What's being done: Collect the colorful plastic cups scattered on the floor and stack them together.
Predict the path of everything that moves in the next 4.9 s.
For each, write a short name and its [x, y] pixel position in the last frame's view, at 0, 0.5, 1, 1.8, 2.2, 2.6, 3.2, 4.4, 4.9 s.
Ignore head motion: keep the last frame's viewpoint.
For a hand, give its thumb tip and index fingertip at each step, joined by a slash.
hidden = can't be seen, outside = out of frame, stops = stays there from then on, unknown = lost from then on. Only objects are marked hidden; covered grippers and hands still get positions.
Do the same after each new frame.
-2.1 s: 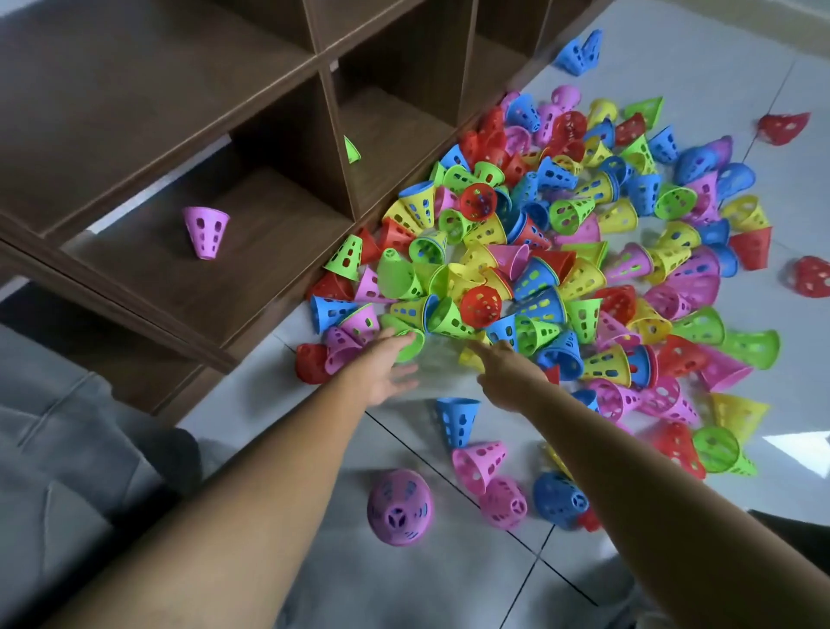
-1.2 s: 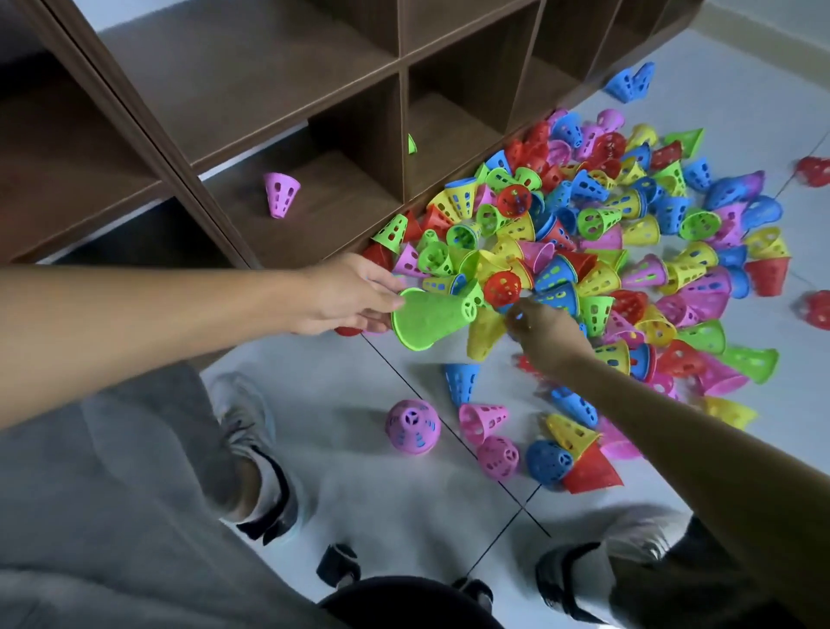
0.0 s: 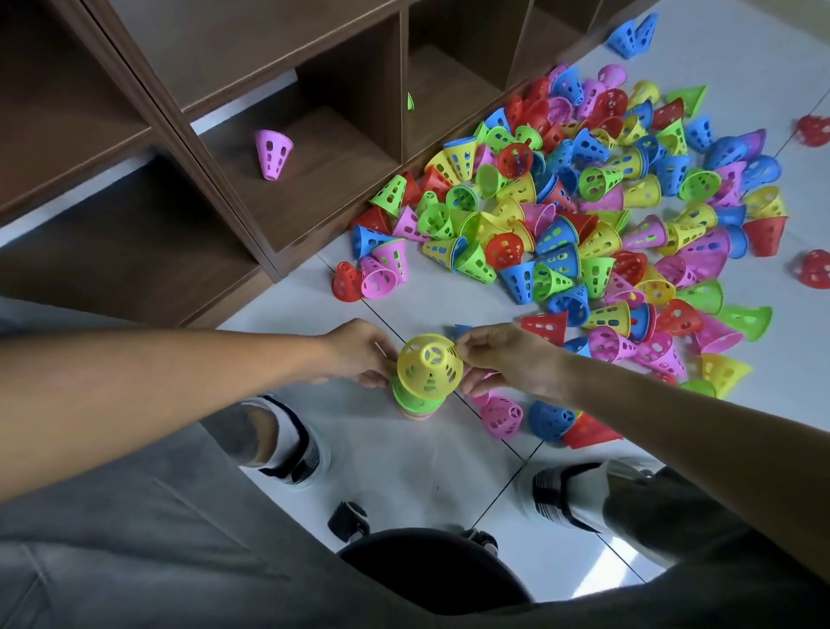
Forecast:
yellow perforated cup: [429, 366] [424, 383] [421, 387] [421, 387] [421, 387] [421, 387] [421, 387] hidden hidden
pink perforated cup: [272, 153] [272, 153] [272, 153] [273, 153] [288, 158] [318, 163] [423, 268] [423, 399] hidden
yellow cup with blue cup nested inside: [441, 252] [441, 252] [441, 252] [442, 246] [440, 250] [451, 247] [498, 270] [429, 355] [422, 381]
left hand: [394, 375]/[394, 368] [355, 274]/[352, 274] [322, 189]/[310, 174] [284, 170]/[261, 174] [281, 179]/[269, 182] [299, 183]/[292, 184] [391, 262]/[393, 246] [354, 349]/[351, 336] [330, 284]/[322, 270]
right hand: [464, 353]/[454, 368] [457, 366]/[449, 370] [455, 297]/[450, 295] [438, 263]/[440, 248] [437, 257]/[434, 251] [463, 248]/[456, 242] [521, 271]/[531, 259] [457, 339]/[436, 333] [445, 365]/[434, 360]

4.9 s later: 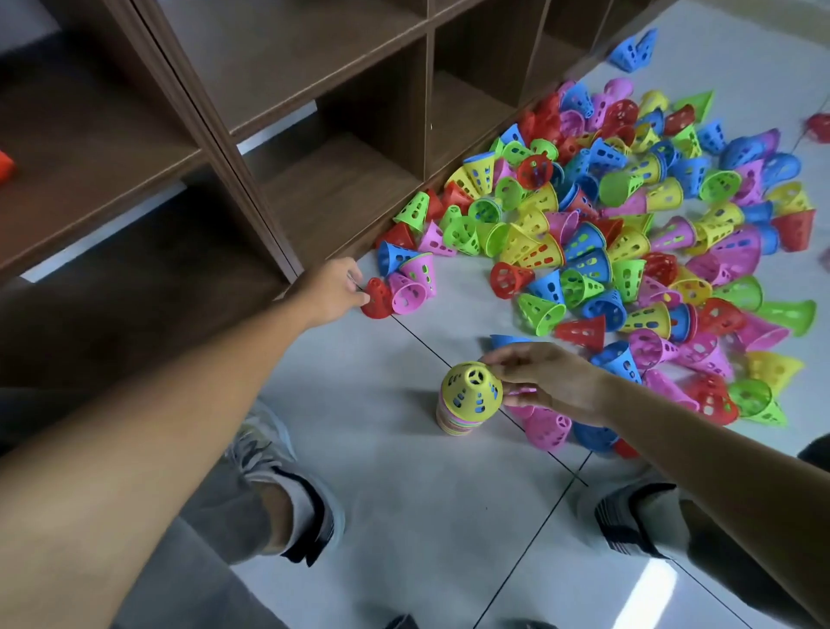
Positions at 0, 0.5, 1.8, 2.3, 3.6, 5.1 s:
red perforated cup: [376, 298] [382, 299] [449, 300] [475, 383] hidden hidden
pink perforated cup: [521, 409] [521, 409] [553, 384] [561, 344] [468, 399] [468, 399]
pink perforated cup: [547, 428] [547, 428] [547, 428] [547, 428] [547, 428] [528, 383]
pink perforated cup: [406, 294] [406, 294] [406, 294] [406, 294] [404, 295] [482, 367]
left hand: [368, 299]/[359, 285] [386, 300]/[383, 268] [455, 299]/[446, 283] [485, 412]/[498, 367] [419, 311]/[404, 280] [476, 350]/[478, 344]
right hand: [495, 373]/[482, 369] [557, 384]/[557, 376] [564, 376]/[577, 370] [575, 342]/[570, 324] [522, 398]/[521, 365] [532, 382]/[551, 371]

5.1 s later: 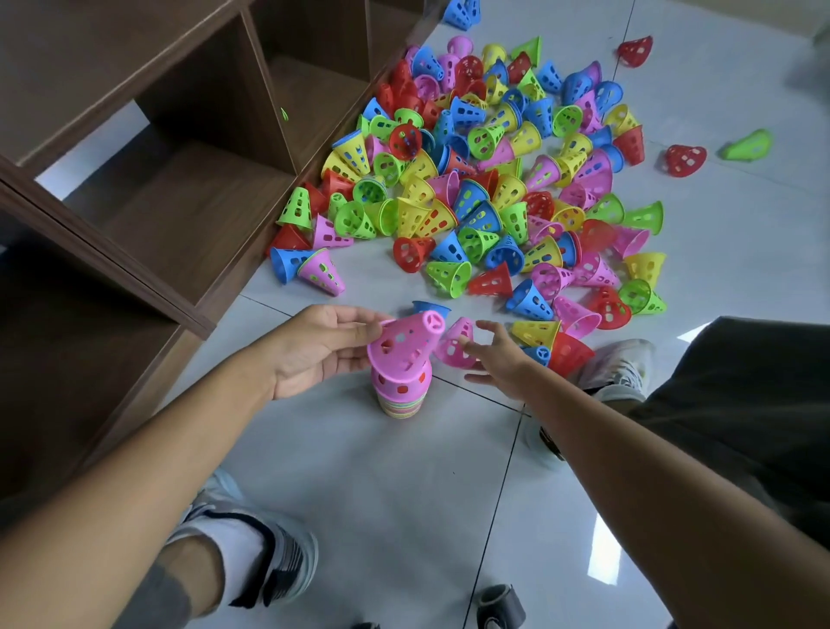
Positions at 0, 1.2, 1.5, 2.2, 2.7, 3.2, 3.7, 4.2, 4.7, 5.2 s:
pink perforated cup: [456, 344] [396, 370] [399, 372] [399, 372] [399, 372] [399, 372] [399, 372] [399, 372] hidden hidden
pink cup with green cup nested inside: [320, 271] [320, 271] [320, 268] [330, 274] [347, 298] [372, 298] [395, 286] [402, 338] [399, 398] hidden
blue perforated cup: [536, 354] [536, 354] [536, 354] [522, 357] [518, 363] [506, 345] [497, 294] [464, 273] [401, 359] [402, 365]
left hand: [387, 330]/[393, 323] [333, 305]/[330, 305] [319, 278]/[312, 269] [325, 294]/[314, 270] [332, 314]/[331, 316] [349, 309]/[355, 310] [360, 284]/[373, 274] [368, 323]/[383, 312] [348, 331]/[362, 341] [385, 365]/[383, 369]
right hand: [458, 342]/[473, 326] [412, 387]/[403, 338] [416, 390]/[413, 333] [523, 367]/[530, 332] [529, 379]/[523, 350] [519, 343]/[522, 327] [519, 289]/[523, 283] [502, 258]/[492, 256] [407, 339]/[417, 309] [398, 395]/[403, 340]

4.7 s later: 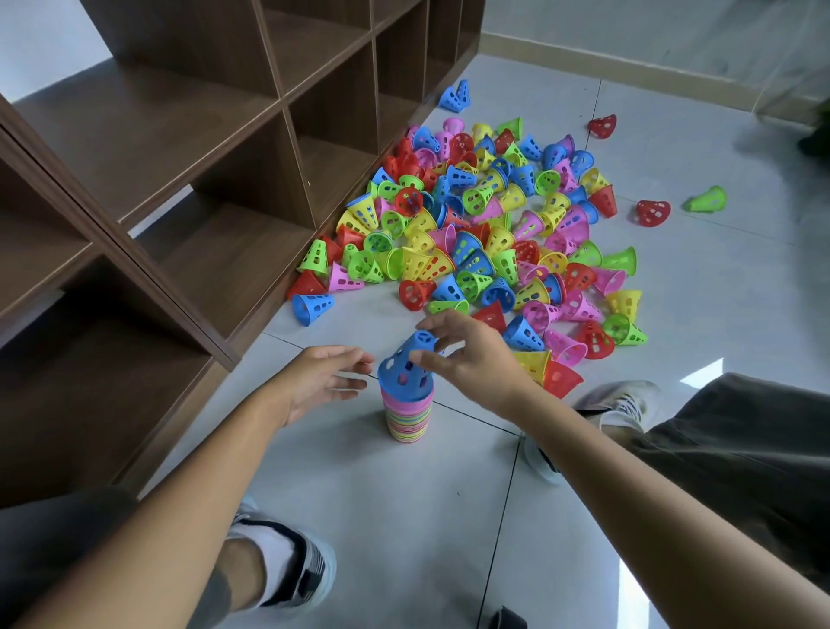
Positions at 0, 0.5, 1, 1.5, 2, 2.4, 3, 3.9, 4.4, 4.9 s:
blue perforated cup: [409, 368] [409, 380] [447, 379] [494, 358] [493, 367] [493, 367] [493, 367] [493, 367] hidden hidden
stack of nested colorful cups: [407, 421] [406, 421] [437, 420] [478, 400] stops
blue perforated cup: [426, 348] [426, 348] [426, 348] [426, 348] [434, 351] [431, 351] [436, 344] [515, 317] [497, 357] [487, 369]
yellow perforated cup: [533, 366] [533, 366] [533, 366] [533, 366] [533, 366] [529, 362] [532, 359] [568, 304] [536, 308] [504, 347]
flattened red perforated cup: [562, 379] [562, 379] [562, 379] [562, 379] [562, 379] [553, 379] [551, 391] [571, 351] [564, 354] [541, 384]
left hand: [363, 353]/[374, 363] [394, 381]/[392, 389] [424, 383]/[426, 389] [472, 365]/[469, 374] [434, 356]/[431, 346] [430, 345]/[430, 327] [428, 330]/[425, 329] [501, 299]/[499, 304] [481, 335]/[475, 340] [521, 281]/[522, 302]
right hand: [413, 353]/[421, 329] [405, 407]/[409, 360] [445, 412]/[448, 356] [490, 392]/[497, 342] [545, 381]/[557, 352] [543, 370]/[557, 359] [552, 364]/[554, 371] [594, 320]/[583, 323] [569, 309]/[558, 315] [534, 343]/[527, 350]

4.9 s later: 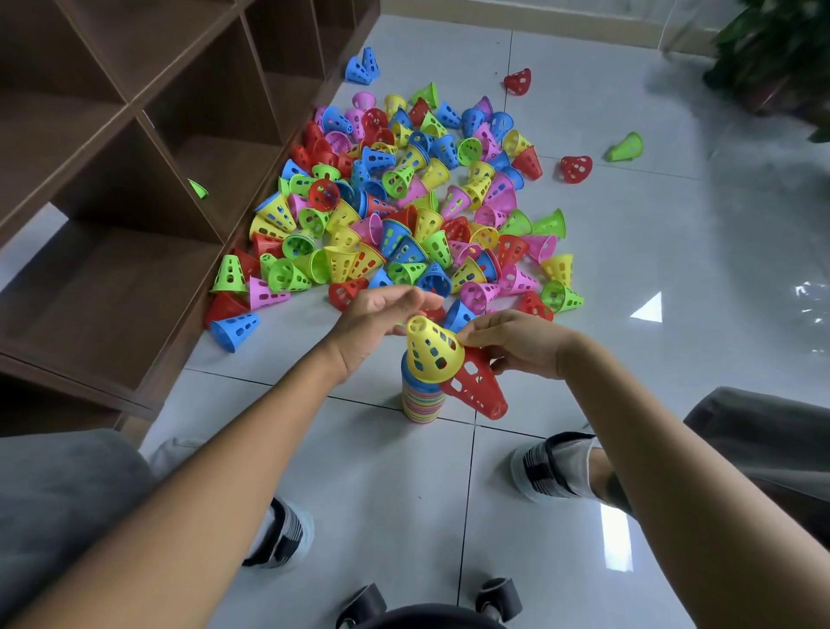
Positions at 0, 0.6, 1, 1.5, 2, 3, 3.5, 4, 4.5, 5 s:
yellow perforated cup: [433, 350] [429, 356] [423, 366] hidden hidden hidden hidden hidden hidden hidden
flattened red perforated cup: [475, 383] [502, 356] [450, 336] [429, 359] [429, 372] [429, 372] [429, 372] [429, 372] [429, 372] hidden
green perforated cup: [384, 310] [384, 310] [384, 310] [384, 310] [384, 310] [374, 310] [385, 288] [409, 286] [421, 354] [421, 370]
blue perforated cup: [458, 316] [458, 316] [458, 316] [458, 316] [458, 316] [474, 319] [474, 318] [476, 302] [453, 285] [420, 315]
left hand: [426, 289]/[440, 303] [459, 357]/[455, 334] [414, 390]/[406, 344] [361, 374]/[353, 366] [392, 341]/[388, 333] [379, 308]/[370, 305] [368, 294]/[364, 289] [385, 294]/[397, 288] [406, 347]/[411, 338] [398, 296]/[412, 309]
right hand: [461, 341]/[455, 349] [510, 316]/[496, 332] [461, 307]/[459, 324] [449, 333]/[445, 344] [463, 330]/[460, 327] [465, 341]/[477, 326] [499, 324]/[485, 321] [490, 302]/[504, 297] [474, 283]/[493, 274] [429, 361]/[433, 340]

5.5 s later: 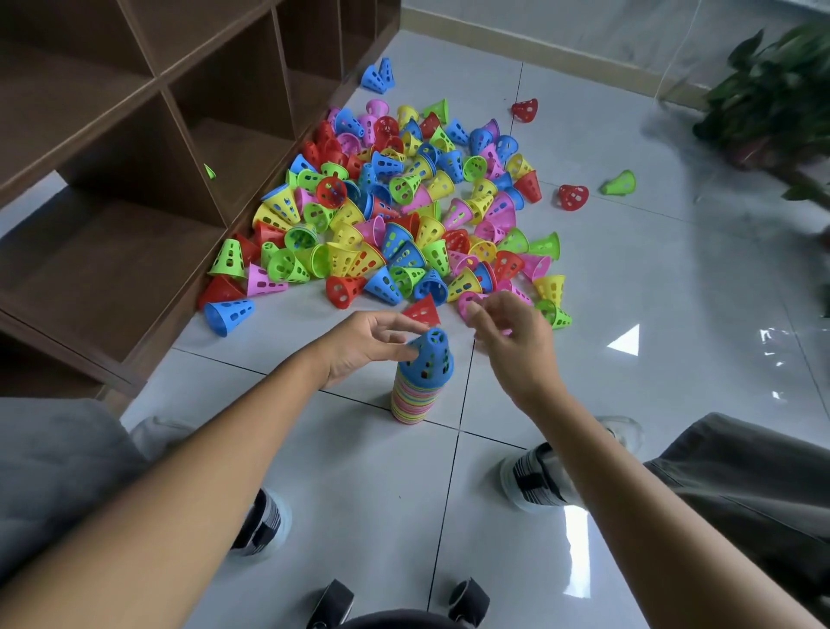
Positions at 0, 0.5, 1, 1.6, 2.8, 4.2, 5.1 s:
stack of nested colorful cups: [414, 401] [416, 398] [437, 356] [440, 349] stops
blue perforated cup: [427, 358] [428, 355] [448, 311] [451, 314] [451, 314] [451, 314] hidden
blue perforated cup: [431, 287] [431, 287] [431, 287] [431, 287] [436, 281] [462, 283] [462, 318]
yellow perforated cup: [464, 284] [464, 284] [464, 284] [464, 284] [463, 282] [486, 183] [456, 294]
left hand: [417, 353]/[425, 330] [426, 375]/[424, 340] [452, 331]/[435, 299] [408, 315]/[397, 317] [433, 277]/[430, 274] [443, 268]/[445, 262] [404, 290]/[400, 293]
right hand: [468, 303]/[472, 316] [450, 349]/[425, 359] [467, 300]/[451, 309] [477, 270]/[476, 282] [475, 280]/[478, 267] [501, 184]/[490, 183] [465, 269]/[453, 279]

